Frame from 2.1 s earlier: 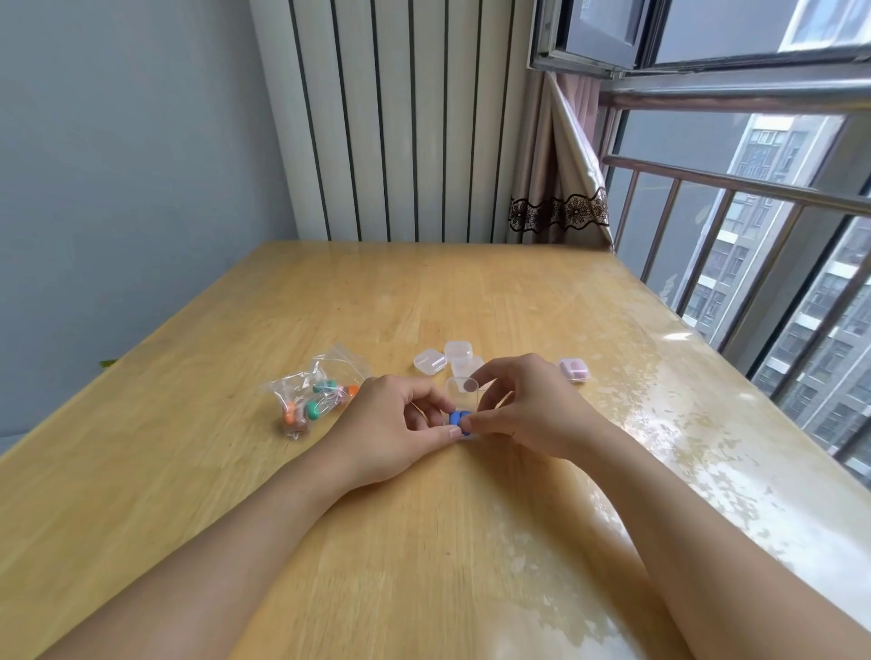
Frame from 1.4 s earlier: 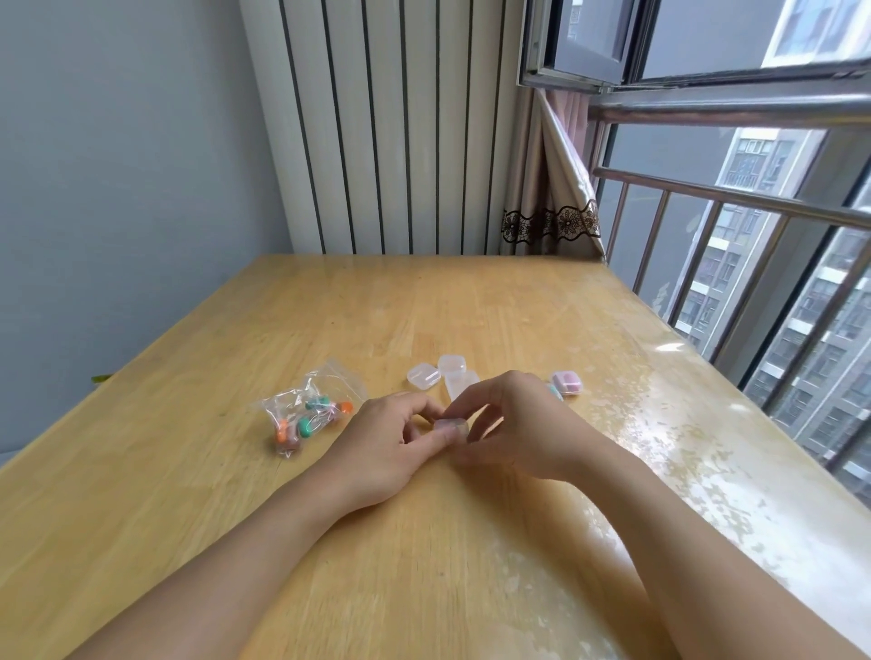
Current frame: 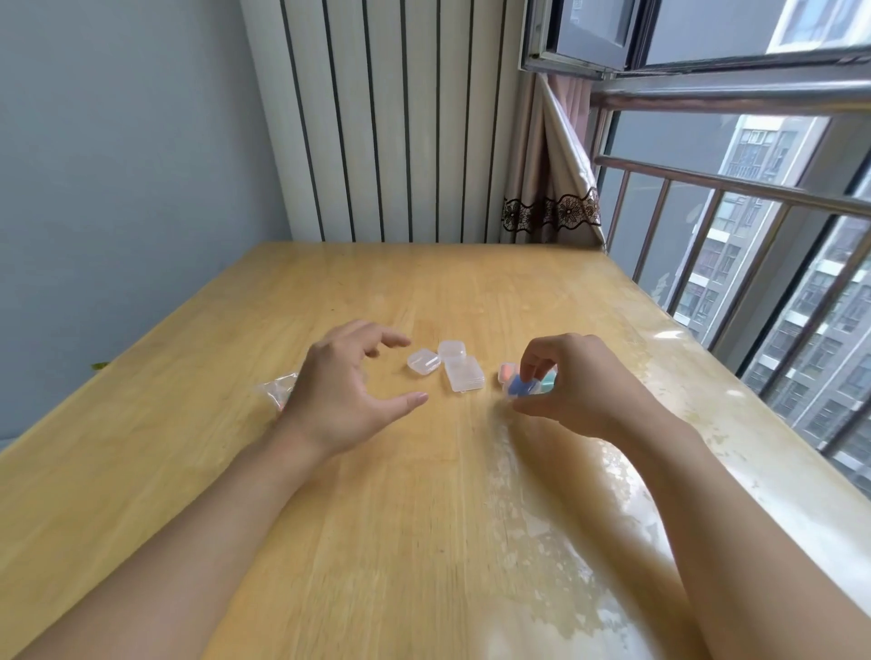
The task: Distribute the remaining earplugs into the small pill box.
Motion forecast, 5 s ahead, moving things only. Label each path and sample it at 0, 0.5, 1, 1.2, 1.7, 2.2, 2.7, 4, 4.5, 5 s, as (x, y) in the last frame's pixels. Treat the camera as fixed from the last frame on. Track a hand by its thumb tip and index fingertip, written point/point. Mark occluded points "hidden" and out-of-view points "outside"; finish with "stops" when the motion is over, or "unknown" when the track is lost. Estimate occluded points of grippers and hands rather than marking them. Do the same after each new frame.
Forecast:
clear plastic bag of earplugs: (282, 391) (346, 385) (363, 394) (355, 381) (361, 379) (334, 367) (334, 367) (373, 375) (400, 389) (399, 381)
small square clear pill box: (423, 361) (423, 361) (423, 361) (423, 361) (430, 372) (441, 389) (434, 409) (428, 438) stops
green foam earplug: hidden (346, 389) (370, 387) (367, 382) (361, 382) hidden hidden (382, 380) (413, 391) (408, 383)
green foam earplug: hidden hidden (330, 392) (322, 381) (319, 381) (316, 380) (316, 380) hidden (374, 391) (378, 385)
left hand: (427, 397)/(411, 344) (365, 415)/(342, 371) (339, 403)/(383, 355) (311, 387)/(357, 329) (341, 351)/(356, 341) (452, 408)/(429, 371) (437, 417)/(437, 411) (351, 358)/(343, 364) (373, 372)/(375, 380) (385, 392)/(379, 365)
right hand: (510, 400)/(526, 386) (519, 400)/(535, 386) (463, 397)/(450, 376) (446, 398)/(435, 351) (438, 375)/(395, 355) (449, 377)/(443, 373) (434, 403)/(430, 403) (419, 393)/(401, 378) (415, 397)/(419, 390) (411, 402)/(412, 379)

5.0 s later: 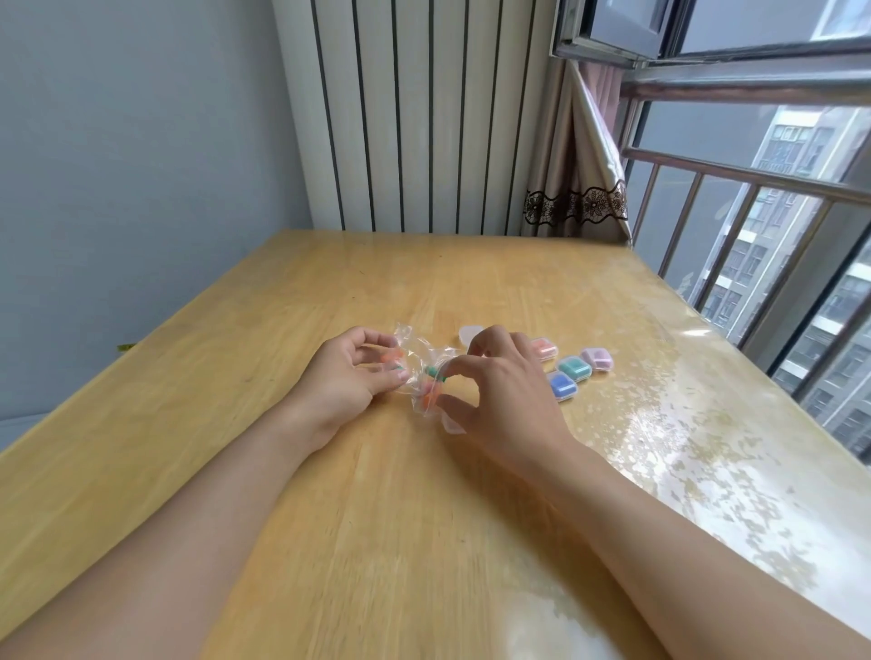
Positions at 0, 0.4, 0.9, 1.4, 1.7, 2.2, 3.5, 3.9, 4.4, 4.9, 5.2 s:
clear plastic bag of earplugs: (421, 370) (424, 364) (424, 367) (424, 368) (426, 361) (421, 346) (433, 356) (435, 355) (420, 355) (427, 363) (435, 364)
green foam earplug: (431, 372) (438, 370) (437, 376) (436, 382) (440, 367) (431, 348) (443, 375) (440, 369) (443, 373) (453, 372) (463, 378)
green foam earplug: (399, 373) (403, 369) (408, 377) (404, 378) (415, 373) (390, 364) (426, 373) (431, 372) (426, 373) (428, 379) (437, 382)
left hand: (407, 380)/(401, 353) (400, 360)/(404, 349) (402, 378)/(404, 350) (401, 368)/(410, 355) (418, 372)/(415, 350) (395, 361)/(385, 350) (415, 381)/(412, 349) (423, 380)/(413, 355) (433, 346)/(390, 312) (419, 367)/(427, 350) (419, 372)/(430, 354)
right hand: (433, 392)/(434, 368) (445, 394)/(426, 395) (444, 396)/(436, 390) (442, 384)/(436, 373) (446, 380)/(447, 363) (457, 362)/(460, 355) (434, 386)/(438, 389) (440, 379)/(453, 396) (442, 380)/(445, 381) (441, 377)/(456, 388) (459, 387)/(453, 384)

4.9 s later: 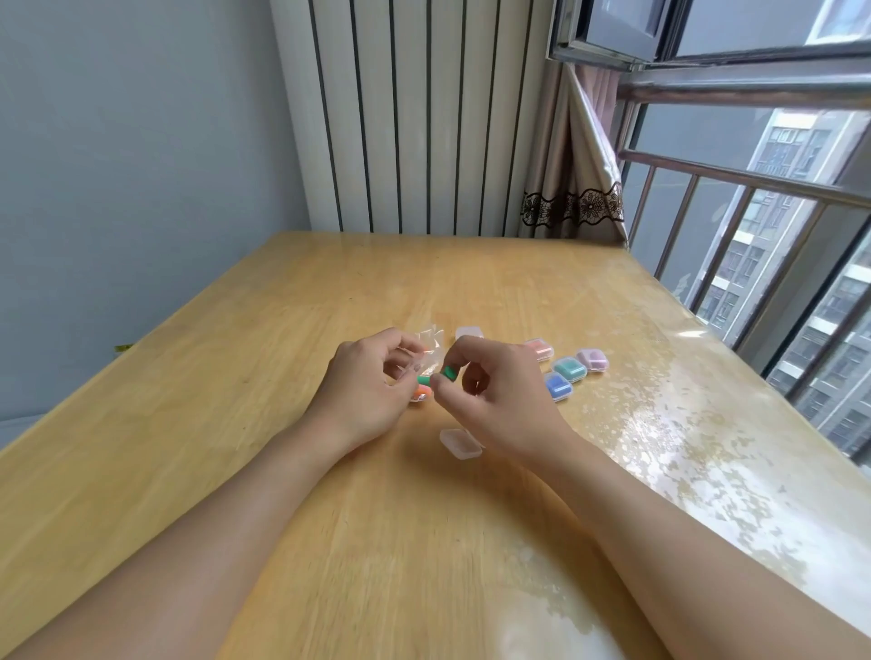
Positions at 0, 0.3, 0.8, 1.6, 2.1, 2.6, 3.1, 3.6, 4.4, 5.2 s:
clear plastic bag of earplugs: (423, 363) (432, 365) (437, 374) (411, 358) (409, 348) stops
small square clear pill box: (461, 442) (461, 442) (461, 442) (461, 442) (467, 442) (464, 438) (469, 439) (468, 428) (467, 383) (460, 373)
green foam earplug: (449, 373) (459, 379) (460, 369) (461, 354) (480, 387) (468, 406) (475, 406) (472, 373) (467, 388) (463, 375)
green foam earplug: (425, 380) (433, 383) (433, 374) (434, 358) (462, 403) (451, 424) (461, 423) (459, 416) (456, 377) (450, 376)
left hand: (416, 368)/(423, 351) (415, 372)/(426, 355) (428, 384)/(443, 353) (387, 360)/(405, 343) (485, 468)/(459, 420) (482, 450)/(448, 431) (472, 434)/(452, 432) (447, 422)/(466, 396) (459, 382)/(470, 371) (439, 367)/(464, 362)
right hand: (437, 378)/(452, 388) (455, 388)/(448, 384) (457, 391)/(471, 407) (445, 355)/(439, 360) (467, 392)/(461, 399) (459, 414)/(449, 419) (463, 423)/(458, 400) (462, 387)/(462, 381) (469, 375)/(469, 373) (467, 387)/(459, 358)

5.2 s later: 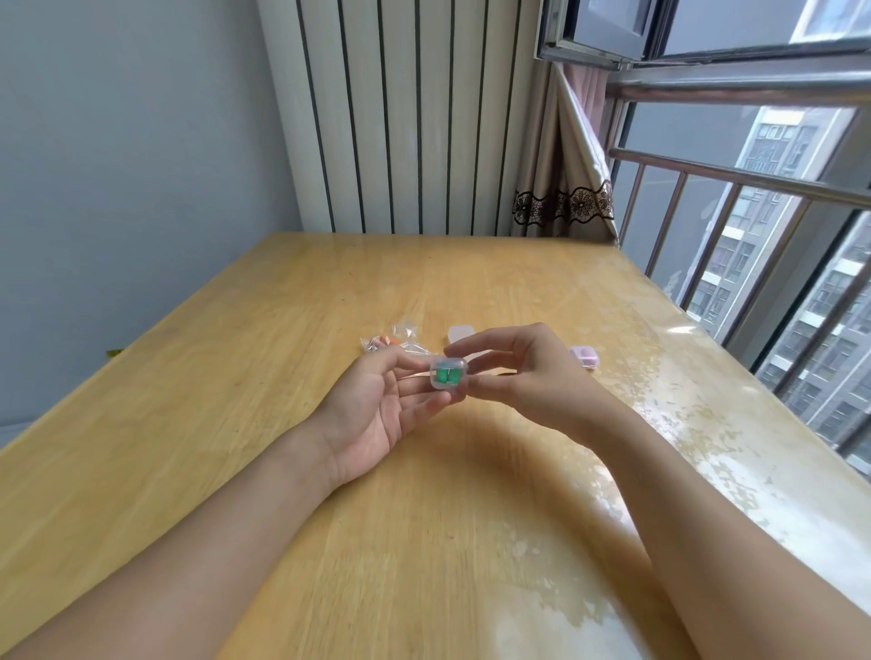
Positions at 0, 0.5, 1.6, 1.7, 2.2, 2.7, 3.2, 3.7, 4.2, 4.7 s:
clear plastic bag of earplugs: (396, 340) (396, 340) (411, 356) (414, 360) (419, 370) (392, 358) (387, 355) (384, 340) stops
small square clear pill box: (448, 373) (459, 363) (510, 378) (515, 373) hidden hidden hidden hidden hidden hidden
rectangular clear pill box: (474, 357) (474, 357) (474, 357) (474, 357) (474, 357) (474, 357) (454, 368) (454, 356) (450, 363) (449, 366)
left hand: (431, 367)/(456, 361) (450, 358)/(473, 361) (399, 370)/(398, 358) (388, 371)/(398, 358) (388, 370)/(401, 356) (373, 365)/(385, 342) (400, 367)/(402, 337) (468, 381)/(449, 333) (470, 390)/(458, 336) (455, 379)/(461, 345)
right hand: (459, 386)/(450, 357) (454, 375)/(449, 350) (498, 380)/(505, 372) (509, 374)/(511, 367) (489, 351)/(494, 340) (464, 378)/(473, 328) (458, 373)/(463, 344) (466, 364)/(451, 339) (460, 401)/(447, 345) (464, 372)/(450, 351)

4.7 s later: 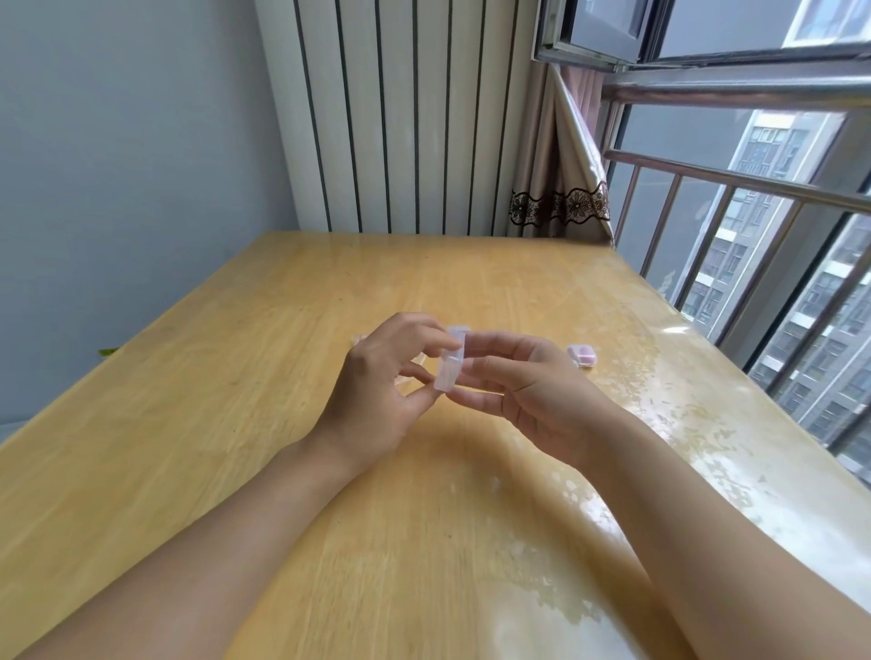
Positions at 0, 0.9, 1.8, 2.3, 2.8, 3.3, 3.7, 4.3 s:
left hand: (453, 378)/(459, 344) (450, 369)/(449, 379) (453, 374)/(448, 336) (446, 368)/(451, 354) (455, 382)/(461, 353) (456, 380)/(479, 393) (466, 376)/(464, 343) (450, 355)/(471, 366)
right hand: (462, 372)/(448, 351) (442, 379)/(448, 344) (452, 386)/(449, 328) (452, 386)/(448, 339) (447, 372)/(439, 348) (458, 380)/(450, 354) (459, 362)/(454, 337) (434, 400)/(459, 366)

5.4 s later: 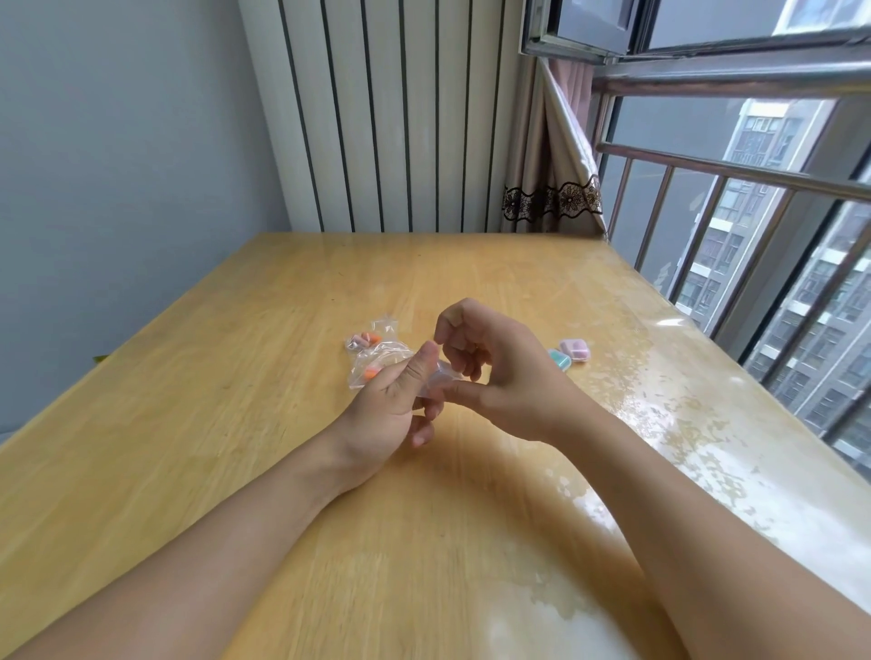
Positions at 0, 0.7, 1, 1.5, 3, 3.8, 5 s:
clear plastic bag of earplugs: (376, 354) (376, 354) (376, 354) (376, 354) (390, 370) (381, 363) (394, 382)
rectangular clear pill box: (437, 380) (457, 404) (463, 415) (460, 400) hidden hidden hidden
left hand: (434, 331)/(463, 380) (421, 391)/(444, 380) (454, 424)/(451, 418) (445, 417)/(445, 417) (383, 359)/(383, 356) (340, 322)/(344, 327) (394, 373)/(395, 364)
right hand: (432, 392)/(443, 349) (487, 409)/(469, 407) (465, 422)/(465, 417) (480, 395)/(488, 386) (418, 397)/(397, 397) (407, 391)/(423, 364) (420, 389)/(412, 389)

